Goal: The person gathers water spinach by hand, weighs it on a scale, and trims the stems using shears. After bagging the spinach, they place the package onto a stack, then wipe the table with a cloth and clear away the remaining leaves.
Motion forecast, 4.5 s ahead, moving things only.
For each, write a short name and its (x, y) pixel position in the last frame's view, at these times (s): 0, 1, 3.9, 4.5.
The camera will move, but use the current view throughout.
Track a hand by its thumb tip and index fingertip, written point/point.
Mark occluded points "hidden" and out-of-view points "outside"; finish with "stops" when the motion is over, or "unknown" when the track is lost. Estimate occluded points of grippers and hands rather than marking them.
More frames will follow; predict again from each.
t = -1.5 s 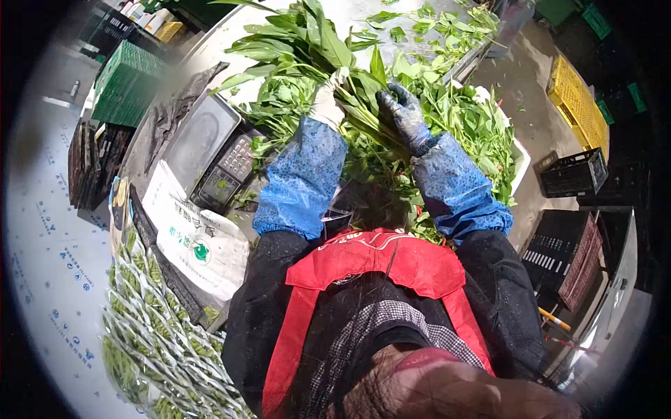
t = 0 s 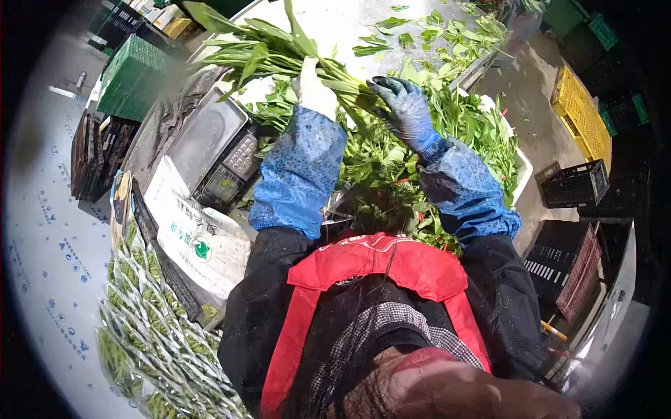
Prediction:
long-leaved water spinach bunch: (299, 65) (297, 78) (294, 94) (281, 99)
left hand: (309, 58)/(312, 58) (285, 63)/(299, 58) (300, 93)/(297, 87) (275, 92)/(275, 92)
right hand: (384, 107)/(377, 89) (357, 120)/(362, 107) (395, 126)/(398, 103) (422, 132)/(423, 117)

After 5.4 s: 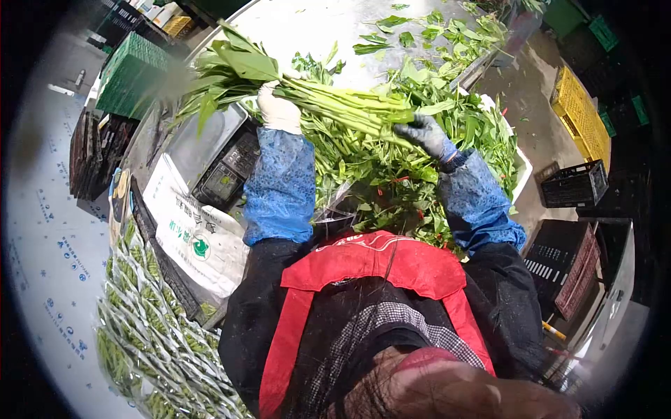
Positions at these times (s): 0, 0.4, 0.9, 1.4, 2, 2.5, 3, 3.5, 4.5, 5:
long-leaved water spinach bunch: (288, 90) (275, 95) (280, 96) (281, 88) (261, 97) (241, 103) (220, 114) (169, 93) (198, 137) (198, 137)
thick water spinach bunch: hidden hidden hidden hidden hidden hidden hidden (312, 103) (312, 103) (331, 101)
left hand: (277, 80)/(286, 73) (263, 79)/(266, 70) (269, 79)/(273, 73) (266, 77)/(276, 67) (239, 83)/(248, 86) (230, 89)/(239, 95) (212, 101)/(220, 101) (172, 102)/(166, 101) (318, 143)/(318, 140) (324, 129)/(326, 121)
right hand: (396, 126)/(392, 117) (428, 113)/(431, 109) (398, 126)/(401, 108) (391, 114)/(382, 100) (392, 108)/(393, 104) (384, 120)/(385, 113) (365, 136)/(355, 130) (345, 143)/(356, 118) (332, 138)/(346, 119) (366, 130)/(362, 130)

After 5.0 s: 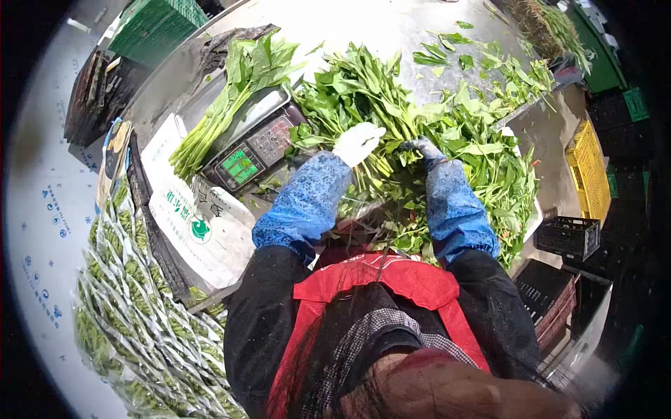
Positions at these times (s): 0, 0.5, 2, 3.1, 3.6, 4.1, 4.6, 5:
thick water spinach bunch: (380, 105) (438, 86) (395, 90) (389, 95) (399, 95) (389, 88) (399, 84) (377, 85)
left hand: (378, 140)/(382, 132) (378, 146)/(374, 141) (408, 92)/(415, 86) (397, 85)/(399, 75) (419, 92)/(424, 86) (402, 84)/(408, 81) (429, 90)/(431, 86) (421, 103)/(398, 69)
right hand: (409, 146)/(403, 144) (461, 146)/(469, 123) (467, 177)/(487, 141) (486, 153)/(491, 143) (466, 156)/(469, 153) (463, 147)/(463, 146) (437, 157)/(443, 148) (461, 166)/(476, 139)

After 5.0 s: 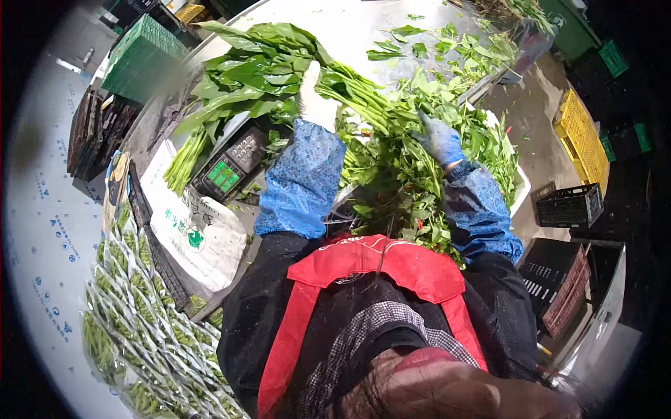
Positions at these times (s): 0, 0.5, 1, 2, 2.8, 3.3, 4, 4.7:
thick water spinach bunch: (312, 80) (305, 79) (396, 76) (359, 96) (338, 94) (378, 91) (342, 93) (306, 84)
left hand: (340, 81)/(320, 61) (319, 64)/(322, 56) (347, 89)/(356, 83) (352, 87)/(366, 85) (336, 74)/(353, 69) (365, 100)/(367, 96) (350, 77)/(359, 79) (292, 62)/(304, 60)
right hand: (410, 135)/(419, 108) (411, 146)/(413, 115) (399, 115)/(390, 100) (383, 113)/(388, 102) (382, 127)/(392, 91) (381, 121)/(386, 98) (382, 129)/(379, 105) (411, 131)/(414, 121)

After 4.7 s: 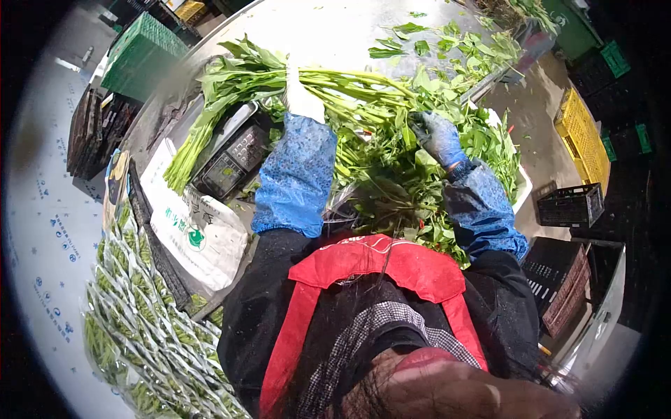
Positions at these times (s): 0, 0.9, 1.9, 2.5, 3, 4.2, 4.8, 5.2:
thick water spinach bunch: (306, 82) (304, 71) (280, 84) (274, 86) (268, 88) (203, 117) (200, 123) (200, 123)
broad-leaved water spinach bunch: (296, 111) (296, 111) (296, 111) (296, 111) (296, 111) (296, 111) (301, 107) (331, 82)
red plastic tie: hidden hidden hidden hidden hidden (310, 167) (342, 141) (381, 125)
left hand: (291, 59)/(304, 58) (285, 50)/(297, 48) (263, 75)/(280, 63) (266, 82)/(282, 74) (256, 78)/(268, 70) (214, 125)/(181, 105) (230, 119)/(229, 113) (315, 121)/(316, 109)
right hand: (413, 130)/(416, 120) (411, 107)/(428, 88) (421, 117)/(421, 97) (393, 139)/(392, 95) (417, 142)/(413, 125) (323, 163)/(346, 123) (338, 136)/(342, 119) (365, 120)/(378, 93)

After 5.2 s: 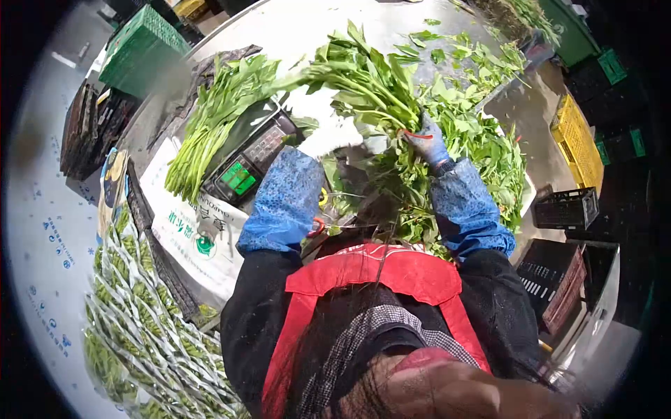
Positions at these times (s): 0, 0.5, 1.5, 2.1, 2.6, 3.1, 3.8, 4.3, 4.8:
broad-leaved water spinach bunch: (377, 89) (402, 106) (366, 94) (349, 81) (431, 84) (398, 102) (359, 90) (367, 91) (350, 96)
red plastic tie: (416, 135) (436, 177) (381, 193) stops
left hand: (354, 128)/(354, 115) (375, 81)/(392, 77) (358, 69)/(371, 63) (356, 58)/(367, 58) (384, 91)/(393, 88) (385, 88)/(400, 94) (357, 76)/(373, 80) (367, 73)/(385, 75) (343, 89)/(352, 77)
right hand: (400, 129)/(413, 103) (427, 162)/(437, 130) (447, 153)/(450, 133) (444, 168)/(446, 136) (431, 130)/(426, 109) (420, 161)/(405, 142) (444, 149)/(443, 142) (439, 151)/(437, 141) (432, 149)/(431, 140)

